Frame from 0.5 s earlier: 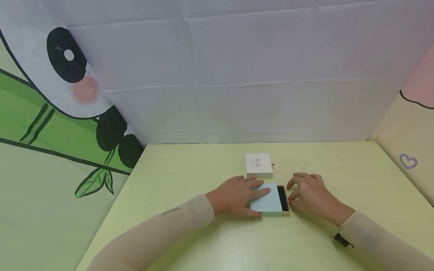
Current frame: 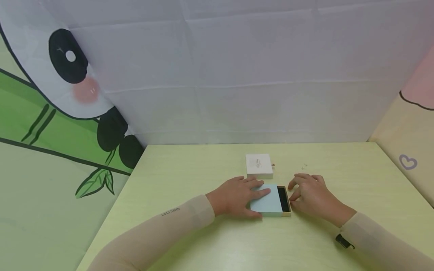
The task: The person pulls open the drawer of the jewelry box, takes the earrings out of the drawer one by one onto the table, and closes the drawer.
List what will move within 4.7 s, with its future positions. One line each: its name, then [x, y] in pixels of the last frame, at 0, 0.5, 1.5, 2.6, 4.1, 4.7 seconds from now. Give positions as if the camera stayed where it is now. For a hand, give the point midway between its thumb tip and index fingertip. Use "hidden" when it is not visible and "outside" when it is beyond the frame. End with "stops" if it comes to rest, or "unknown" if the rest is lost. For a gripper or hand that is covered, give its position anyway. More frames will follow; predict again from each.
tan jewelry box drawer with black lining: [284, 200] [285, 198] [285, 198] [286, 198] [289, 189] [289, 190]
left hand: [259, 202] [260, 201] [260, 200] [261, 200] [263, 193] [263, 193]
right hand: [284, 205] [285, 203] [285, 202] [286, 202] [292, 193] [292, 194]

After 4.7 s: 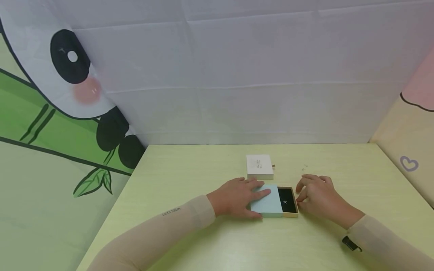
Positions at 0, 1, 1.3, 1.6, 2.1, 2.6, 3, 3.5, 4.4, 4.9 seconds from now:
tan jewelry box drawer with black lining: [288, 201] [288, 211] [290, 211] [290, 210] [291, 207] stops
small silver earring: [285, 202] [288, 211] [291, 211] [293, 207] stops
right hand: [290, 205] [294, 214] [297, 214] [298, 215] [299, 211] [299, 210] [299, 209] [301, 205] [295, 207] [292, 206]

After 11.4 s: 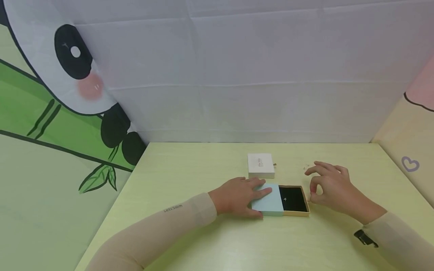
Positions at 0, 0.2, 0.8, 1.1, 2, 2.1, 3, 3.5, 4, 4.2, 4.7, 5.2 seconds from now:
small silver earring: [311, 193] [311, 194] [314, 194] [314, 195] [315, 197] [315, 197] [315, 201] stops
right hand: [306, 197] [307, 197] [309, 197] [310, 198] [311, 199] [311, 199] [311, 204] stops

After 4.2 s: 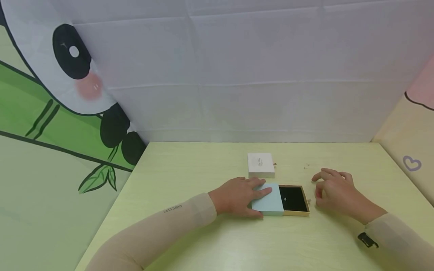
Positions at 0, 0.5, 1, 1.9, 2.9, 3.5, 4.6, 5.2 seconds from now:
right hand: [312, 200] [313, 201] [313, 200] [312, 195] [312, 192] [309, 195] [304, 195] [301, 195]

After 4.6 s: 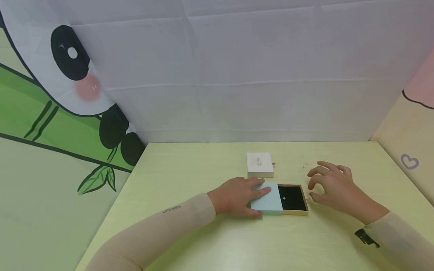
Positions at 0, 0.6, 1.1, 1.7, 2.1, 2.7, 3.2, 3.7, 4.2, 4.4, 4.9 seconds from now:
right hand: [304, 195] [300, 195] [299, 195] [297, 195] [297, 196] [295, 194] [294, 193] [294, 194] stops

